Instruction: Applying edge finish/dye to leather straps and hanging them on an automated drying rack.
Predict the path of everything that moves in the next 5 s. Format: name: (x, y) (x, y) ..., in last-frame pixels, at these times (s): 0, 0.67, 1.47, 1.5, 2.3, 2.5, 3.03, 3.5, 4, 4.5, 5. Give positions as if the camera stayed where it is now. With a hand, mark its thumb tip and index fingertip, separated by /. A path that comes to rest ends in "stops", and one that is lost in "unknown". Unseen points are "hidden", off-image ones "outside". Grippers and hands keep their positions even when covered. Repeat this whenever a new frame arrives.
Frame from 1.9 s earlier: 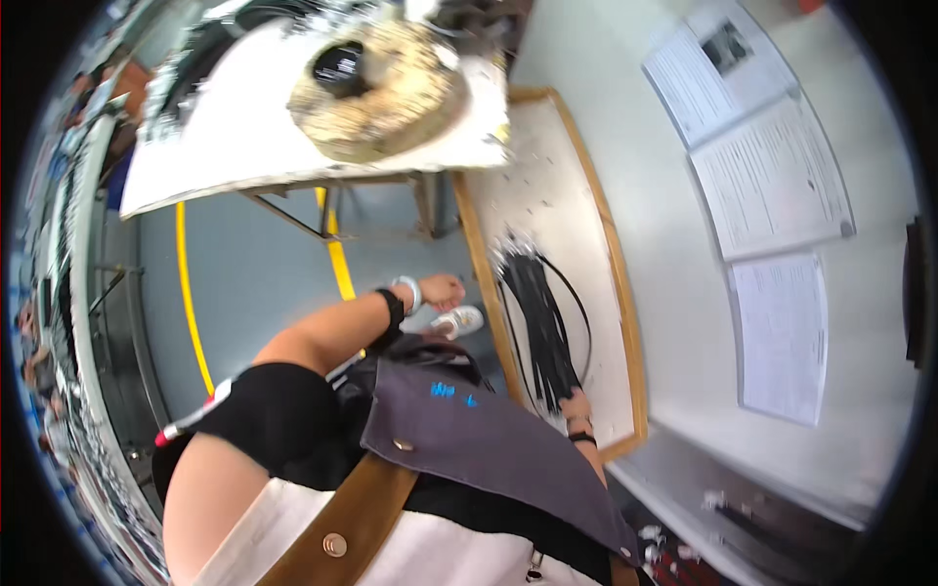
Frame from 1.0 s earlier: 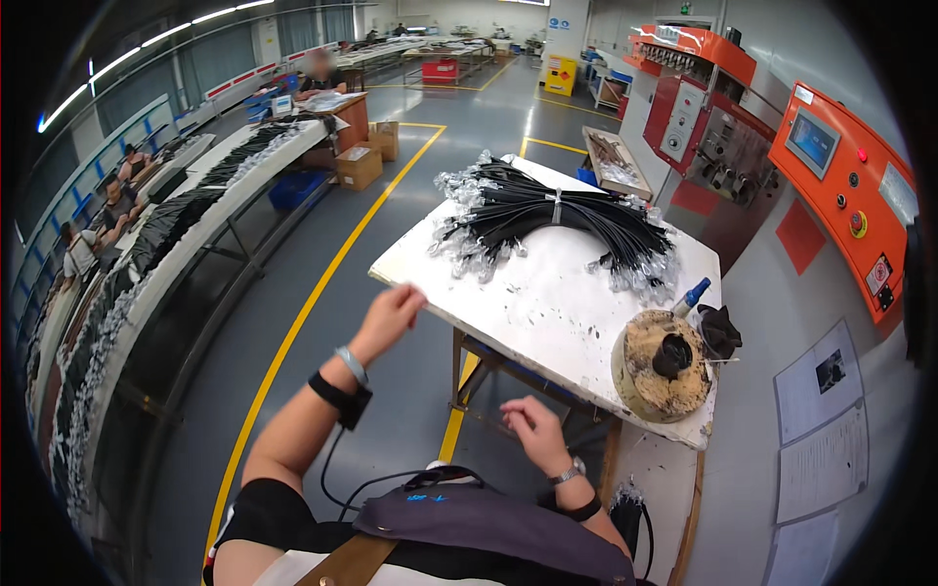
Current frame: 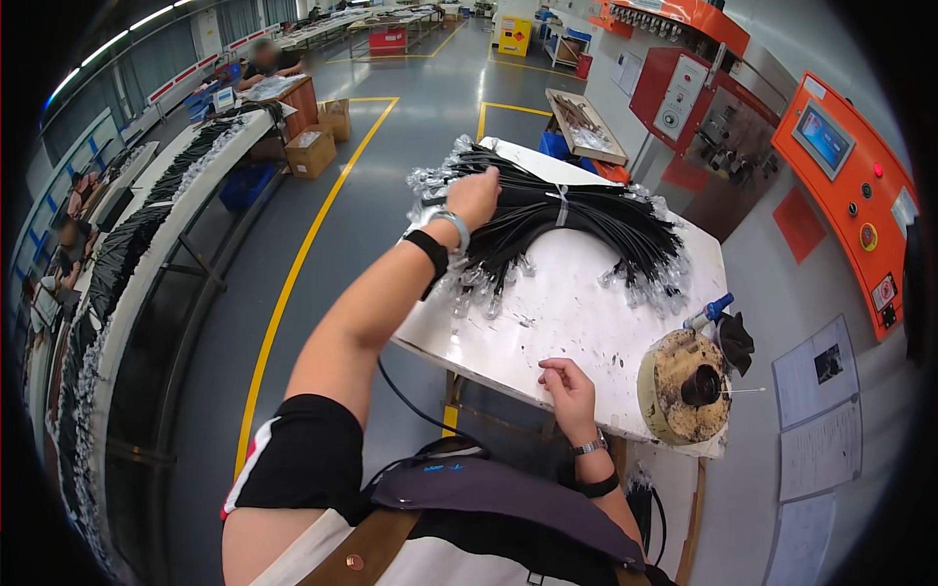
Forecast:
black leather strap with wrapped metal ends: hidden (384, 291) (481, 377) (483, 375) (754, 344) (787, 434) (761, 511) outside outside (792, 519) (746, 488)
left hand: (498, 188)/(491, 185) (339, 315)/(338, 297) (373, 400)/(382, 382) (378, 409)/(388, 392) (554, 425)/(580, 433) (645, 496)/(653, 478) (671, 536)/(684, 523) outside/(663, 581) (673, 552)/(672, 549) (699, 527)/(701, 518) (657, 496)/(657, 488)
right hand: (550, 371)/(543, 366) (481, 339)/(491, 302) (568, 378)/(555, 391) (572, 377)/(559, 390) (749, 460)/(753, 447) (731, 478)/(732, 464) (708, 525)/(705, 513) outside (704, 568)/(699, 560) (739, 527)/(737, 520) (684, 543)/(680, 528)

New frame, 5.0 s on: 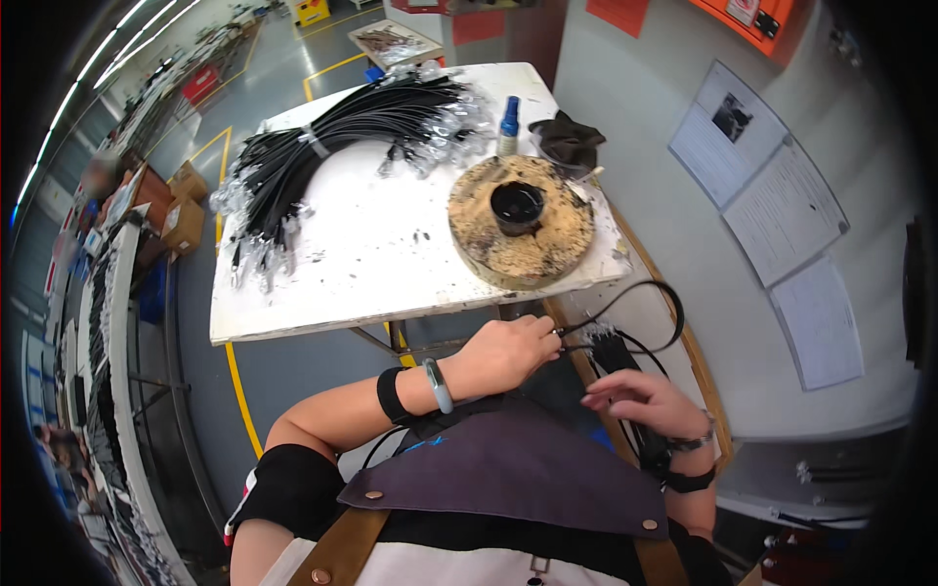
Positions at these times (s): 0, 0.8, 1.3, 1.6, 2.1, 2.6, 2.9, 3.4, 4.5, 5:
black leather strap with wrapped metal ends: (674, 297) (609, 280) (616, 284) (653, 281) (637, 259) (630, 261) (631, 261) (639, 265) (655, 272) (686, 254)
thin dye applicator stick: (583, 177) (548, 179) (558, 176) (603, 214) (598, 279) (594, 280) (595, 281) (601, 279) (605, 204) (635, 304)
left hand: (552, 355)/(545, 346) (500, 358)/(491, 350) (501, 353)/(493, 345) (504, 339)/(495, 329) (520, 341)/(511, 330) stops
right hand: (617, 400)/(602, 383) (567, 145)/(559, 167) (597, 140)/(585, 160) (675, 174)/(656, 189) (684, 231)/(661, 248) (673, 236)/(652, 252) (672, 236)/(652, 252) (686, 234)/(664, 249) (678, 181)/(660, 190) (720, 283)/(697, 290)

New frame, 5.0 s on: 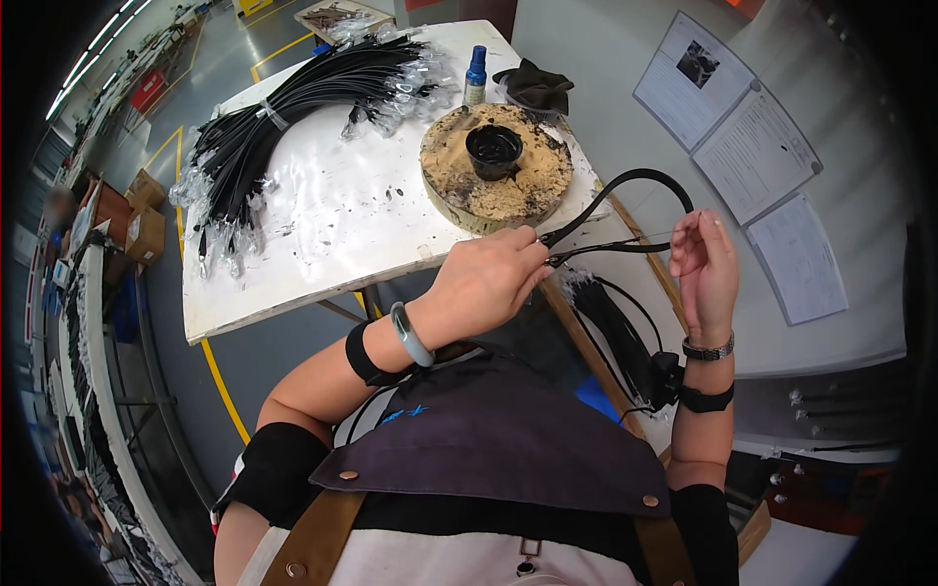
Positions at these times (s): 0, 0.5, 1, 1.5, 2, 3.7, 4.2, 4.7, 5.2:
black leather strap with wrapped metal ends: (676, 186) (674, 190) (674, 195) (670, 205) (669, 207) hidden hidden (606, 176) (611, 200)
thin dye applicator stick: (627, 240) (619, 246) (619, 248) (624, 250) (629, 247) (557, 219) (560, 219) (570, 206) (539, 125)
right hand: (709, 214)/(687, 222) (701, 216)/(679, 226) (701, 217)/(679, 226) (703, 220)/(682, 230) (712, 218)/(692, 226) (617, 157)/(600, 176) (617, 160)/(601, 178) (643, 147)/(626, 162) (586, 88)/(570, 100)

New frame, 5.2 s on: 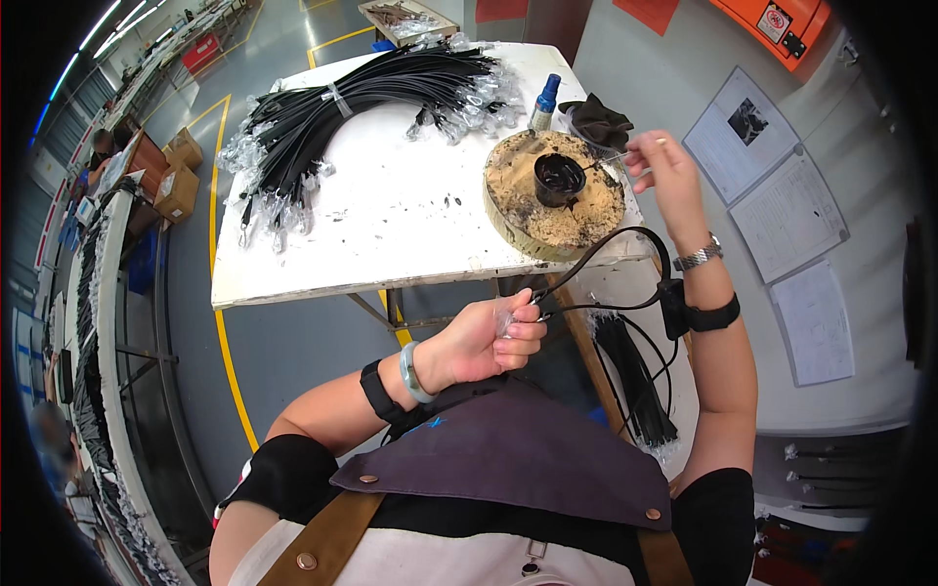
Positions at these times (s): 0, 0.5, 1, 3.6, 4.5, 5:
black leather strap with wrapped metal ends: (660, 243) (676, 224) (682, 214) (678, 214) (685, 271) (719, 482)
thin dye applicator stick: (602, 161) (643, 210) (631, 272) (639, 265) (620, 156) hidden
left hand: (528, 291)/(512, 317) (537, 273)/(521, 299) (543, 272)/(524, 298) (534, 272)/(519, 297) (533, 333)/(508, 326) (622, 388)/(623, 375)
right hand: (651, 134)/(634, 142) (714, 186)/(697, 193) (706, 239)/(686, 250) (719, 238)/(697, 245) (670, 208)/(658, 198) (747, 389)/(745, 384)

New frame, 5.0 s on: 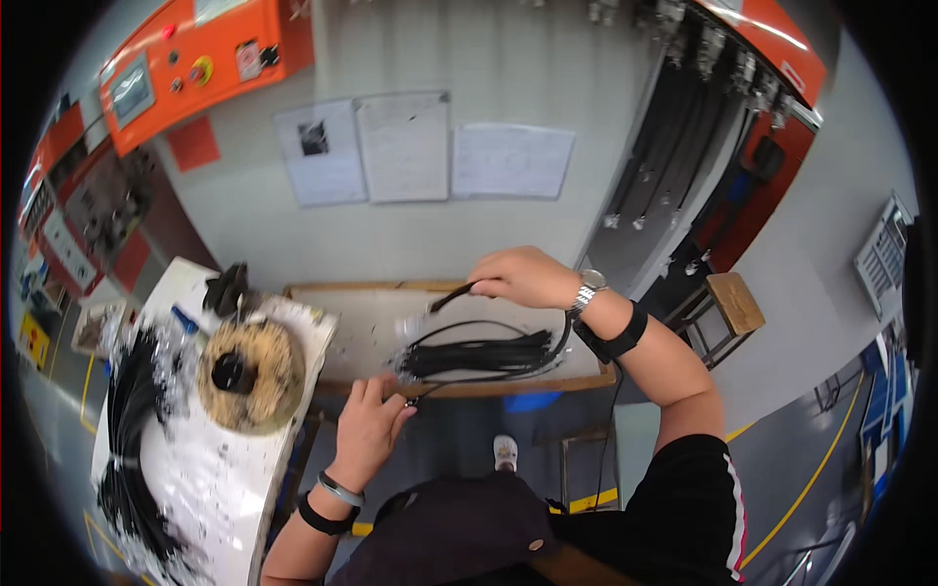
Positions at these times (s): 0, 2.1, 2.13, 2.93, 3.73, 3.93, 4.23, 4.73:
black leather strap with wrapped metal ends: (561, 344) (689, 185) (691, 184) (712, 164) (714, 167) (715, 168) (722, 164) (716, 189)
left hand: (415, 412)/(403, 406) (699, 164)/(699, 172) (701, 161)/(701, 169) (725, 131)/(726, 140) (730, 125)/(731, 136) (730, 125)/(732, 135) (730, 127)/(730, 137) (687, 152)/(686, 151)
right hand: (480, 290)/(479, 287) (747, 107)/(746, 97) (753, 100)/(754, 91) (745, 54)/(743, 65) (751, 66)/(741, 66) (753, 94)/(747, 72) (745, 95)/(746, 69) (684, 118)/(682, 107)

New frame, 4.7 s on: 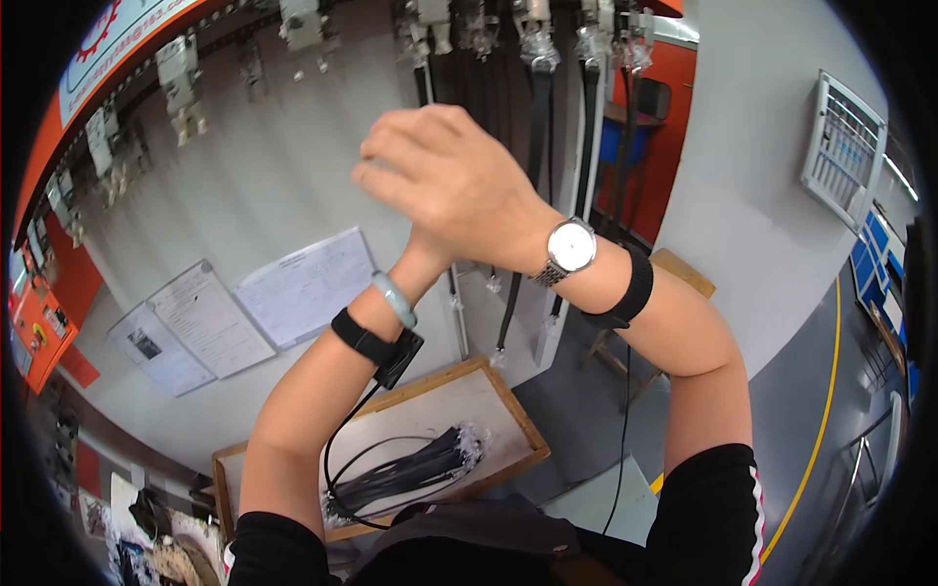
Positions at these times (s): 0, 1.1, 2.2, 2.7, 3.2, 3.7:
left hand: (494, 193)/(495, 189) outside unknown

